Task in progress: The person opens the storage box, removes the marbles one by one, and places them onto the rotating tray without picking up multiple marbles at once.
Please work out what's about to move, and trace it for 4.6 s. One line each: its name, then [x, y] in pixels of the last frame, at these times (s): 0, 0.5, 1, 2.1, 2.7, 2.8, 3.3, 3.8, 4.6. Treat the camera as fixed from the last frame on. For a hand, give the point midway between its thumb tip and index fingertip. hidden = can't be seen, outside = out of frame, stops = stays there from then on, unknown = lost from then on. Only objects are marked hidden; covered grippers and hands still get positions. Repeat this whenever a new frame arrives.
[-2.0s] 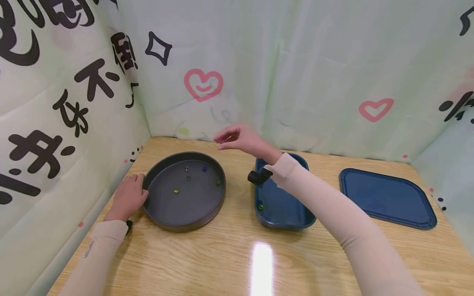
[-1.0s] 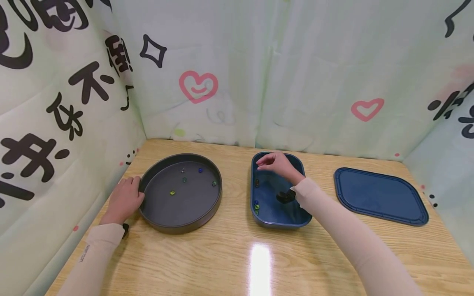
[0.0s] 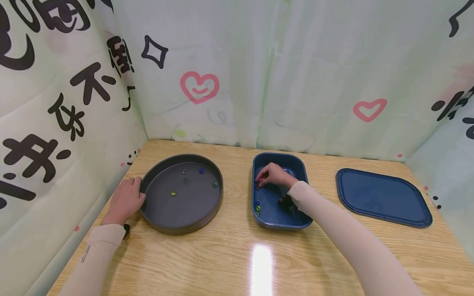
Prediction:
amber glass marble: [258, 183] [259, 182] [262, 171] [220, 151] [187, 160] [183, 163] [176, 177] [183, 187] [187, 189]
right hand: [264, 182] [264, 181] [267, 169] [226, 149] [195, 160] [192, 163] [184, 175] [192, 185] [196, 187]

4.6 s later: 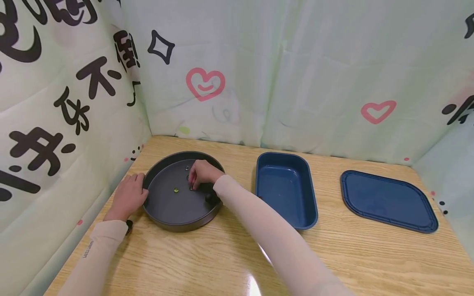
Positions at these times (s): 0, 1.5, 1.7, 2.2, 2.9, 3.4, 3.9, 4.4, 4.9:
amber glass marble: [191, 187] [162, 211] stops
red glass marble: [262, 197] [262, 197] [262, 197] [262, 199] [263, 198] [264, 193] [261, 181] [241, 171] [208, 171]
right hand: [199, 185] [267, 189] [269, 195] [267, 199] [268, 199] [269, 194] [265, 183] [245, 173] [214, 173]

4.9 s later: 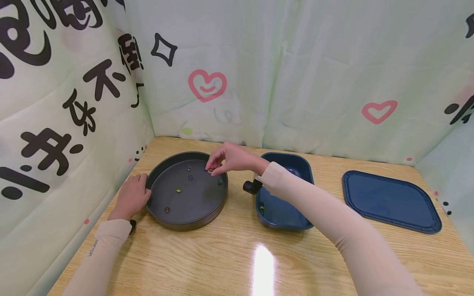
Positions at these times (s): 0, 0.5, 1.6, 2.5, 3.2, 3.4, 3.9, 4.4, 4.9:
red glass marble: [210, 171] [187, 174] [182, 186] [176, 196] stops
right hand: [216, 173] [196, 175] [196, 186] [198, 176] [218, 175] [236, 175] [265, 193] [267, 203] [266, 207]

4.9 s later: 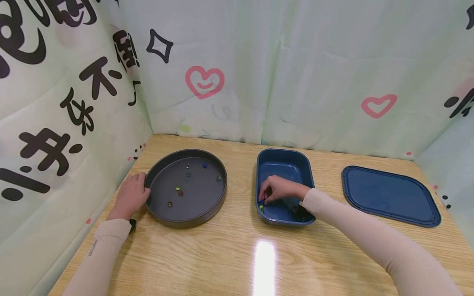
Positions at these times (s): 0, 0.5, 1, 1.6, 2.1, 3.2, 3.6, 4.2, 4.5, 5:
blue glass marble: [262, 202] [263, 202] [265, 193] [264, 169] [233, 162] [176, 169] [170, 174] [161, 188] [160, 191] [147, 207]
right hand: [268, 201] [268, 201] [270, 195] [270, 171] [246, 161] [195, 167] [189, 173] [188, 183] [190, 185] [193, 183]

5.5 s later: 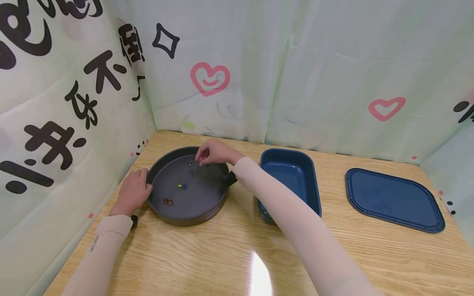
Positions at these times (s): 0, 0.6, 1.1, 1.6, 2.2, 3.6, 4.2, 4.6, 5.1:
yellow-green glass marble: [267, 210] [267, 210] [267, 210] [267, 210] hidden [271, 210] [272, 205] [273, 197] [259, 180]
right hand: [206, 163] [236, 158] [263, 173] [273, 198] [274, 211] [276, 210] [277, 204] [277, 198] [264, 183]

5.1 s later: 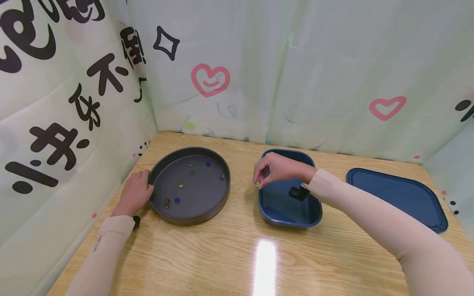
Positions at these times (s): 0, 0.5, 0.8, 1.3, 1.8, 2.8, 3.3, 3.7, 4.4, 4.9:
yellow-green glass marble: [257, 183] [226, 172] [207, 163] [193, 166] [196, 176] [201, 179] stops
right hand: [262, 186] [232, 173] [214, 165] [200, 167] [203, 175] [205, 171] [220, 165] [259, 175] [281, 208] [282, 217]

